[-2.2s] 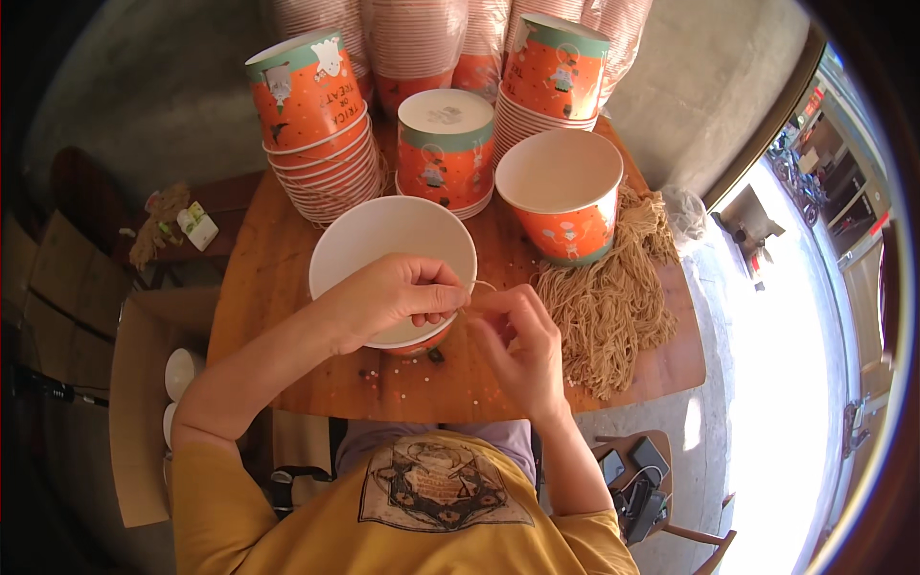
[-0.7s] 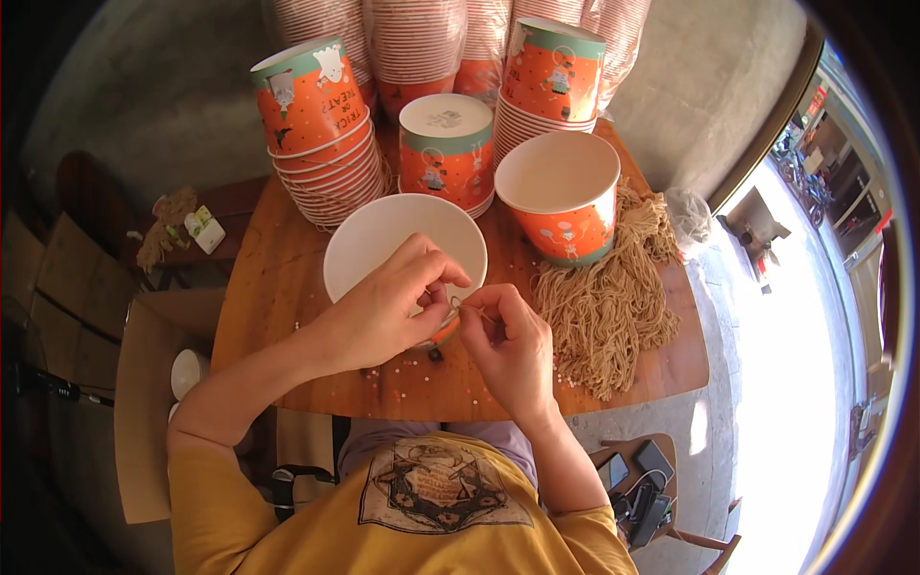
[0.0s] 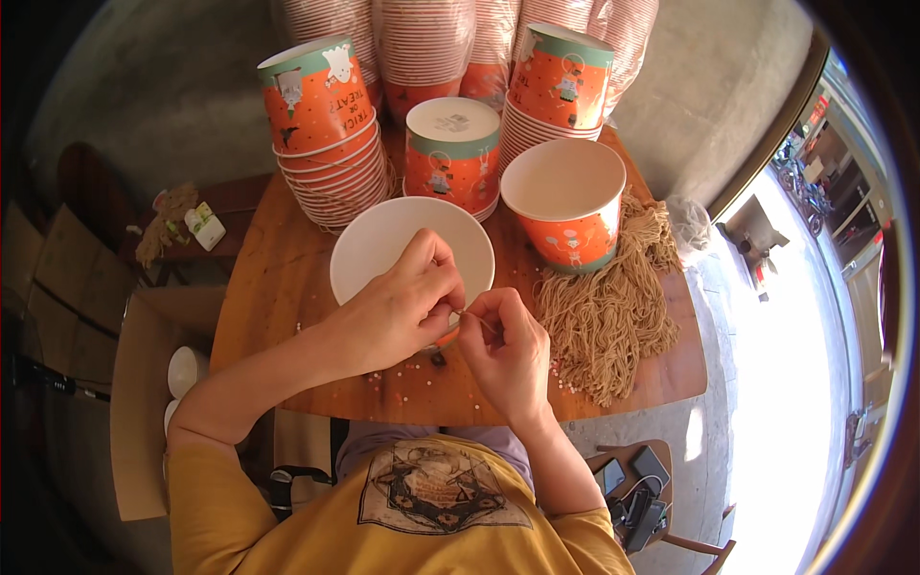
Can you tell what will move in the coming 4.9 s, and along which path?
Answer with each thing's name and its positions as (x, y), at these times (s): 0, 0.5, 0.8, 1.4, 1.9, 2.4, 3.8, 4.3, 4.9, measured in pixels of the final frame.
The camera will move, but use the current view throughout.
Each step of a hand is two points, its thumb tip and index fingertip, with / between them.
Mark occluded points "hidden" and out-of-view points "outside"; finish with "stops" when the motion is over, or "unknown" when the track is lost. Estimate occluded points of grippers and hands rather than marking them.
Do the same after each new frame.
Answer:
piece of tan twine: (461, 312) (462, 311) (464, 313) (459, 320) (467, 318) (465, 311) (482, 318) (487, 314) (482, 322)
left hand: (445, 313)/(449, 302) (444, 306)/(456, 292) (450, 314)/(455, 303) (451, 318)/(448, 308) (460, 318)/(460, 297) (459, 305)/(461, 284) (479, 318)/(484, 299) stops
right hand: (462, 317)/(477, 312) (473, 315)/(480, 313) (467, 317)/(478, 315) (457, 330)/(472, 325) (470, 325)/(482, 323) (475, 326)/(485, 317) (486, 326)/(496, 316) (499, 313)/(491, 323) (488, 325)/(487, 323)

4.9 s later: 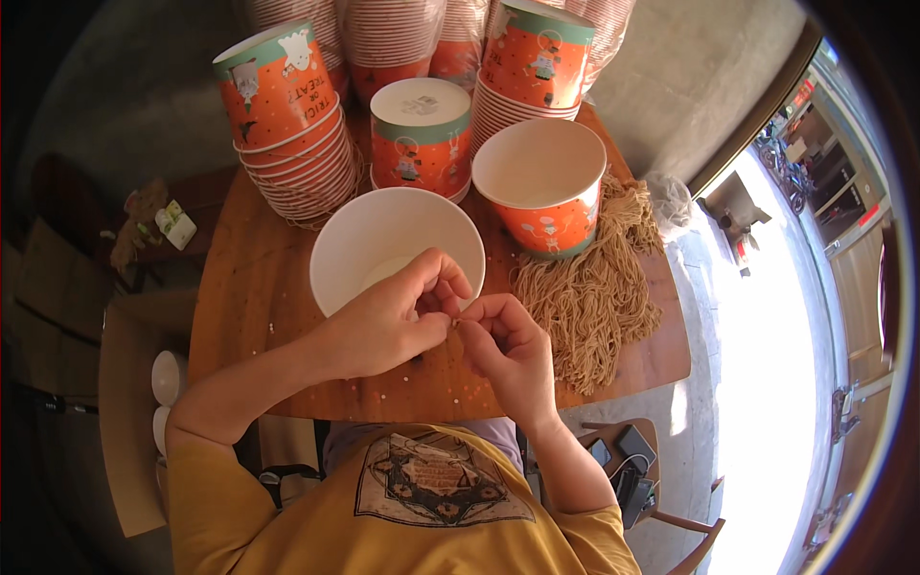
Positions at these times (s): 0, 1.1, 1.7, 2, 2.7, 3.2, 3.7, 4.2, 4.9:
orange paper bucket with white interior: (397, 260) (404, 259) (404, 261) (403, 260) (402, 258) (403, 257) (410, 256) (438, 263) (435, 254)
piece of tan twine: (456, 319) (461, 320) (451, 320) (453, 327) (457, 332) (463, 338) (463, 332) (419, 288) (416, 278)
left hand: (448, 321)/(457, 299) (452, 324)/(457, 302) (446, 314)/(442, 289) (447, 321)/(442, 301) (432, 317)/(452, 305) (444, 331)/(453, 323) (420, 336)/(415, 318) (404, 316)/(398, 307) (398, 322)/(401, 309)
right hand: (462, 322)/(461, 319) (471, 327)/(467, 328) (450, 332)/(469, 320) (464, 330)/(473, 325) (470, 350)/(479, 335) (475, 347)/(478, 346) (499, 358)/(501, 345) (437, 273)/(442, 268) (438, 244)/(451, 248)

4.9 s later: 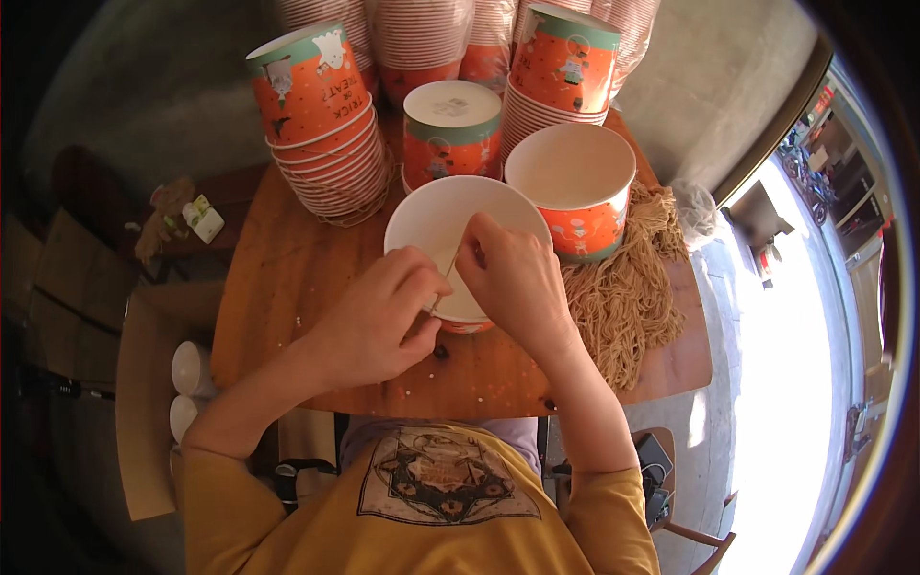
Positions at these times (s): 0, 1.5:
orange paper bucket with white interior: (467, 252) (428, 269)
piece of tan twine: (447, 275) (521, 255)
left hand: (428, 317)/(432, 304) (465, 388)/(476, 378)
right hand: (470, 242)/(483, 246) (558, 253)/(538, 250)

